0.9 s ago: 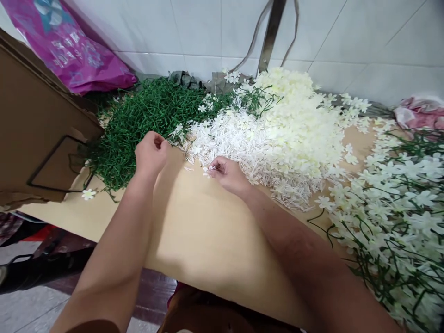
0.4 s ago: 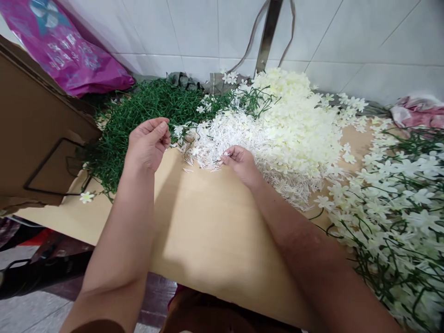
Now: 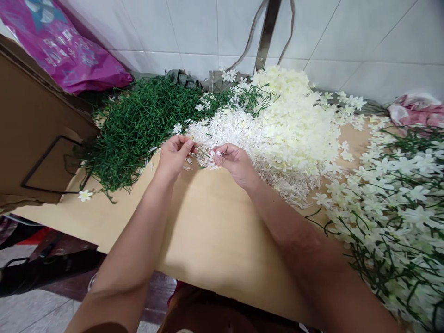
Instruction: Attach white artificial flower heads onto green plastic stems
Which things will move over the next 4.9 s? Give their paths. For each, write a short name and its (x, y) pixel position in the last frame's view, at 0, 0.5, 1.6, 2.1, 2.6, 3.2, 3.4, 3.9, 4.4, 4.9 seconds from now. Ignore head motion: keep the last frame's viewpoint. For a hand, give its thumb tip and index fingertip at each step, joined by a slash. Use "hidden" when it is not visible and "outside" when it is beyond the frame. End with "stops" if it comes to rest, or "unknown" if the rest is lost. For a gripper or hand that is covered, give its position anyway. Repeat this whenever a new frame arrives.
white artificial flower head: (216, 154) (215, 160) (218, 165) (217, 171) (216, 171) (217, 171) (217, 171) (217, 165) (219, 167) (218, 169)
green plastic stem: (192, 155) (181, 172) (186, 190) (183, 193) (184, 193) (186, 194) (186, 194) (183, 192) (186, 192) (188, 194)
left hand: (194, 141)/(190, 144) (197, 140)/(195, 148) (220, 166)/(214, 175) (222, 172)/(212, 179) (219, 174)/(210, 178) (221, 174)/(212, 180) (221, 175)/(212, 181) (221, 168)/(214, 176) stops
right hand: (213, 158)/(217, 156) (215, 159)/(220, 157) (216, 164)/(223, 164) (213, 177)/(223, 171) (212, 175)/(221, 170) (212, 175)/(222, 170) (212, 177)/(222, 170) (219, 164)/(221, 166) (217, 169)/(223, 167) (217, 172)/(224, 168)

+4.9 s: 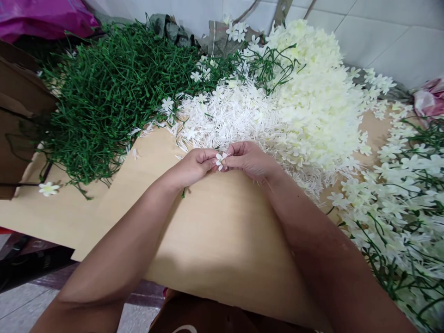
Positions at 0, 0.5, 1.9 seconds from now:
white artificial flower head: (221, 161) (221, 157) (223, 243)
green plastic stem: (184, 192) (179, 191) (212, 207)
left hand: (227, 164)/(216, 170) (224, 159)/(216, 167) (233, 191)/(224, 194)
right hand: (220, 165)/(228, 161) (220, 162)/(230, 156) (238, 142)/(235, 144)

